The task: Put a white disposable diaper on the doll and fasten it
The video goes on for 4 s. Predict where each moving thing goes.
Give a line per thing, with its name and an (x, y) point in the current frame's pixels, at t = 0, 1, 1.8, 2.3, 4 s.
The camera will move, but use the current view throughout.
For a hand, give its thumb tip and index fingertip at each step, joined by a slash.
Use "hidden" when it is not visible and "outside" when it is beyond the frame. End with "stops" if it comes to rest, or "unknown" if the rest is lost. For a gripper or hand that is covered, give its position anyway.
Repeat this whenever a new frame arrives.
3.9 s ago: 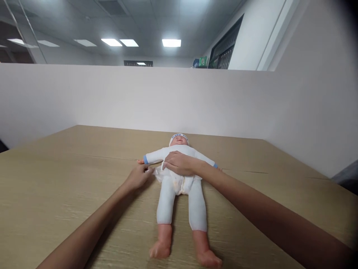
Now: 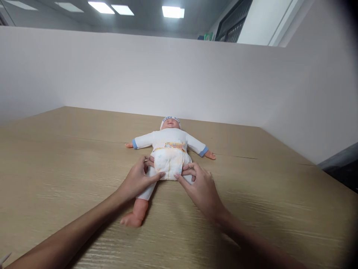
left hand: (163, 172)/(155, 162) (164, 170)/(160, 168) (161, 162)/(159, 166) (161, 160)/(158, 163) (151, 144)/(144, 139)
right hand: (177, 173)/(184, 172) (175, 176)/(178, 177) (177, 170)/(177, 168) (180, 168)/(182, 170) (191, 147)/(193, 143)

